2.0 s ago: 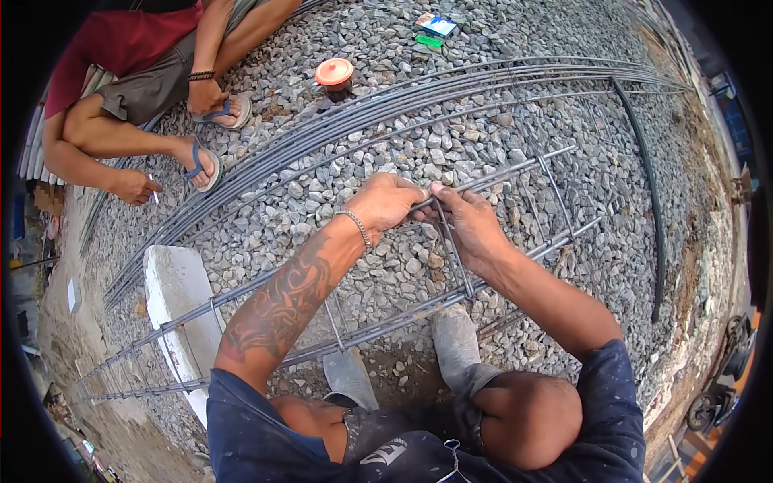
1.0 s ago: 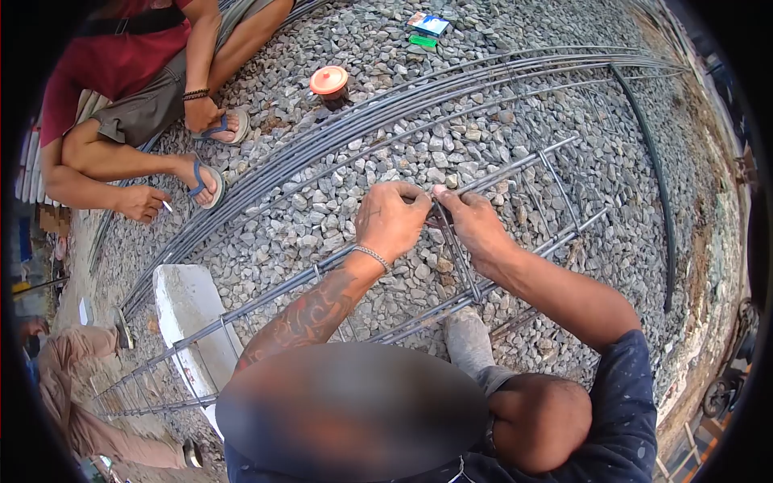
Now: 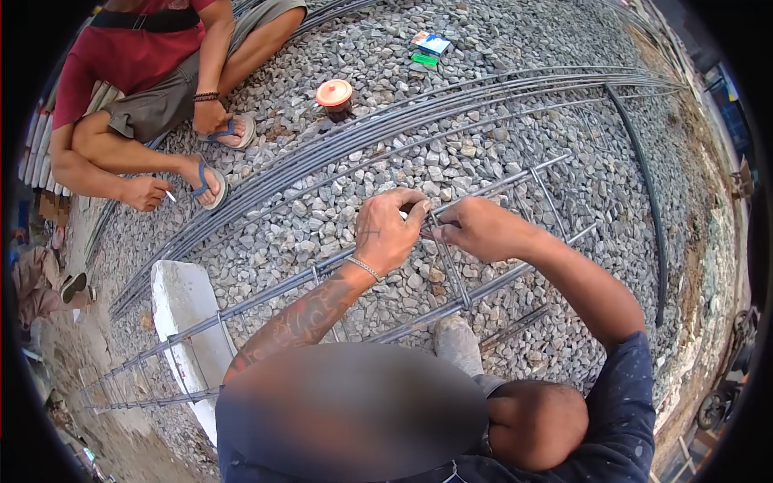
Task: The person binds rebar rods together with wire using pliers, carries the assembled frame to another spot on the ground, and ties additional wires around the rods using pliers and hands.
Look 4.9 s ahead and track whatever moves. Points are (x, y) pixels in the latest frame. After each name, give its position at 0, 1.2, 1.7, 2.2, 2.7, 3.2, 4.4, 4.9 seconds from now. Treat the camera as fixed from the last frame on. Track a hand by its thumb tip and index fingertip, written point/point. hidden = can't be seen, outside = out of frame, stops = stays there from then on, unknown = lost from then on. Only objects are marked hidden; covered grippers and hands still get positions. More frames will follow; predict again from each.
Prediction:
long steel tying pliers: (513, 328) (513, 328) (513, 328) (514, 356) (584, 332) (533, 78) (447, 122) (438, 135)
long rebar cage frame: (332, 302) (374, 290) (372, 291) (337, 306) stops
left hand: (424, 203)/(419, 200) (426, 209)/(423, 201) (424, 203)/(410, 207) (391, 217)/(392, 202) (543, 331)/(543, 311) (510, 137)/(489, 112) (441, 115)/(458, 138) (452, 139)/(462, 138)
right hand: (440, 229)/(452, 232) (412, 191)/(417, 177) (516, 338)/(513, 323) (540, 359)/(538, 351) (614, 376)/(601, 305) (524, 70)/(522, 62) (428, 58)/(450, 38) (419, 9)/(427, 52)

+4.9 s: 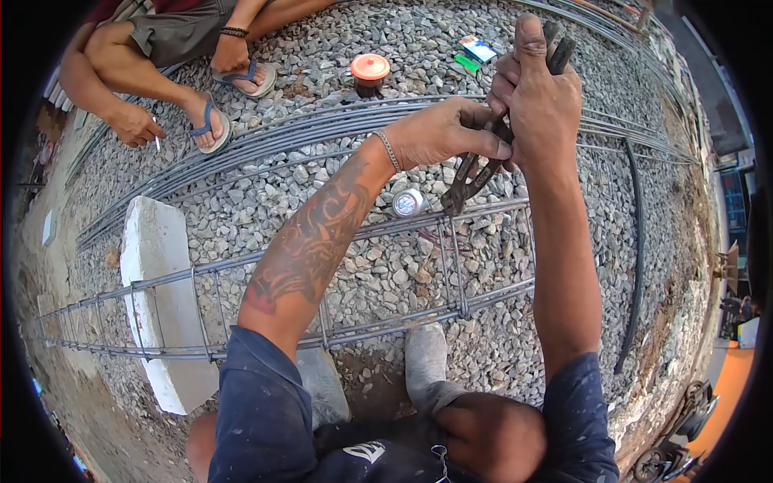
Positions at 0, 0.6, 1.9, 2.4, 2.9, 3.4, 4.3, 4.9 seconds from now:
long steel tying pliers: (493, 142) (514, 154) (557, 187) (482, 145) (492, 138) (526, 135) (469, 19) (545, 172)
left hand: (504, 151)/(507, 152) (498, 100)/(516, 142) (557, 211)/(523, 208) (513, 140)/(494, 155) (526, 138)/(510, 145) (541, 154)/(517, 165) (445, 126)/(432, 98) (537, 167)/(517, 166)
right hand: (530, 21)/(515, 61) (577, 64)/(520, 90) (660, 149)/(618, 163) (498, 31)/(495, 52) (520, 31)/(514, 50) (562, 37)/(560, 66) (515, 31)/(512, 62) (599, 69)/(592, 115)

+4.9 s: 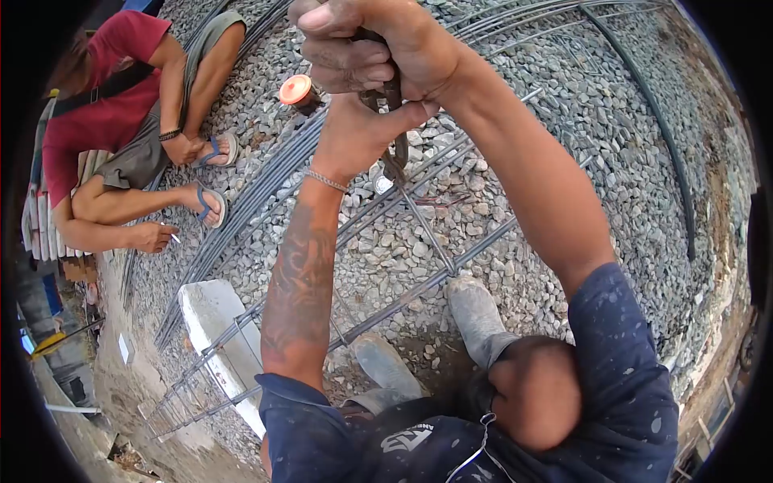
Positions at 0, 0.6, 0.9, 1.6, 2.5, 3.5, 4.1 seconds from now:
long steel tying pliers: (391, 109) (371, 93) (373, 100) (372, 109) (644, 128) (637, 395) outside
long rebar cage frame: (329, 296) (329, 296) (329, 296) (329, 296) (328, 288) (262, 348) (243, 333)
left hand: (422, 98)/(405, 109) (387, 88)/(410, 93) (352, 80)/(410, 84) (417, 106)/(401, 124) (426, 218)/(382, 178) (354, 274)/(362, 294) outside
right hand: outside/(362, 29) outside/(331, 14) outside/(342, 6) outside/(322, 37) unknown

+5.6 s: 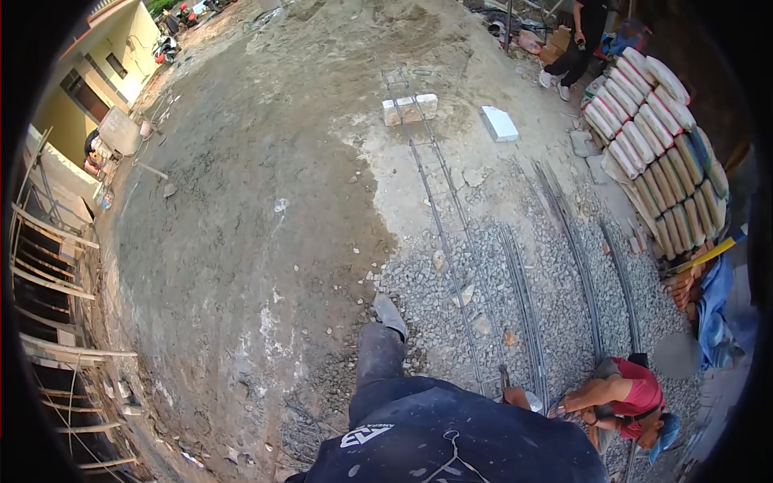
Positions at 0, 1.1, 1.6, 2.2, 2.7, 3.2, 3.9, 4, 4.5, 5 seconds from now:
long steel tying pliers: (505, 379) (424, 124) (382, 71) (384, 89) (368, 74) (362, 78) (364, 73) (364, 73) (369, 85) (367, 93)
left hand: (319, 429)/(314, 431) (291, 213)/(287, 215) (271, 64)/(269, 71) (326, 43)/(323, 48) (364, 60)/(361, 66) (370, 80)/(367, 82) (380, 78)/(374, 79) (380, 78)/(373, 78) (375, 85)/(368, 85) (375, 89)/(370, 91)
right hand: (501, 394)/(503, 395) (422, 126)/(420, 131) (382, 71)/(377, 74) (379, 87)/(373, 87) (364, 70)/(359, 73) (354, 76)/(350, 78) (363, 73)/(354, 71) (362, 72)/(354, 70) (351, 81)/(349, 85) (355, 97)/(357, 99)

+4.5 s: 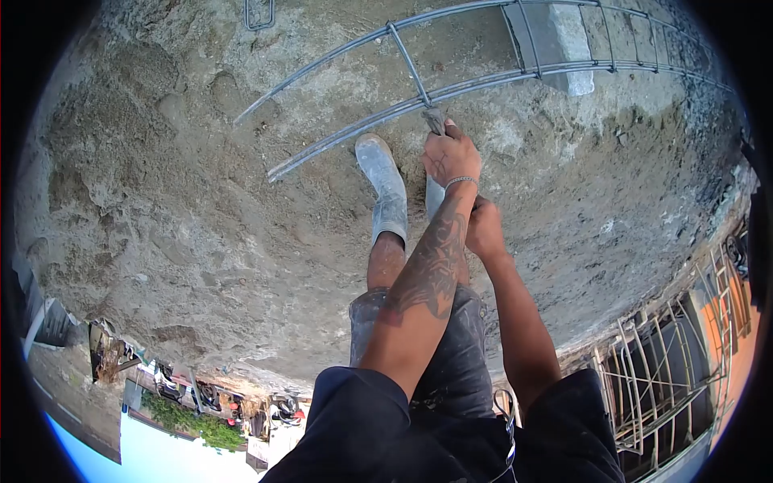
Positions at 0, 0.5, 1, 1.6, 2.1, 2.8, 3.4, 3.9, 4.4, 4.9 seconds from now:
long steel tying pliers: (444, 140) (441, 137) (436, 151) (428, 138) (446, 111) (416, 161) (442, 196) (455, 180) (455, 135) (436, 128)
long rebar cage frame: (531, 39) (531, 39) (531, 39) (496, 60) (491, 45) (516, 31) (552, 35) (603, 38) (609, 42) (531, 32)
left hand: (451, 121)/(453, 145) (445, 117)/(452, 132) (443, 125)/(441, 143) (418, 123)/(386, 110) (408, 107)/(384, 111) (428, 87)/(410, 83) (413, 94)/(396, 87) (423, 105)/(418, 100) (424, 105)/(414, 90) (423, 108)/(422, 96)
right hand: (458, 206)/(466, 206) (451, 167)/(453, 158) (444, 201)/(446, 197) (431, 161)/(440, 163) (471, 130)/(479, 124) (416, 192)/(411, 185) (440, 226)/(439, 220) (449, 204)/(445, 207) (445, 144)/(445, 152) (442, 104)/(441, 97)

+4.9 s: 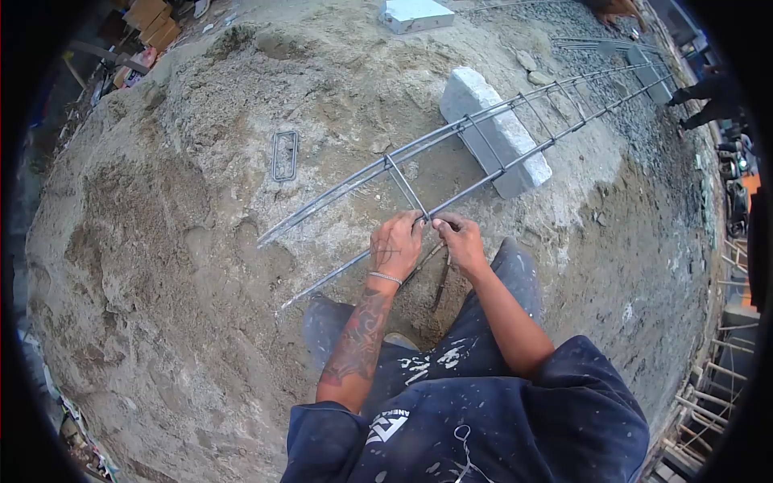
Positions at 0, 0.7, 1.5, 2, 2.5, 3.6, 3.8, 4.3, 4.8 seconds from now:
long rebar cage frame: (486, 145) (514, 135) (515, 136) (524, 132) (515, 134) (540, 131) (542, 132) (522, 133) (522, 133)
left hand: (420, 223)/(418, 215) (421, 221)/(421, 214) (415, 216)/(417, 208) (415, 207)/(421, 213) (419, 208)/(407, 213) (405, 214)/(403, 212) (400, 206)/(390, 203) (429, 268)/(421, 265) (378, 309)/(376, 305)
right hand: (436, 223)/(434, 221) (446, 198)/(430, 202) (420, 220)/(411, 227) (425, 216)/(424, 220) (439, 215)/(438, 225) (409, 213)/(409, 219) (415, 216)/(422, 221) (470, 225)/(472, 228) (439, 274)/(447, 275)

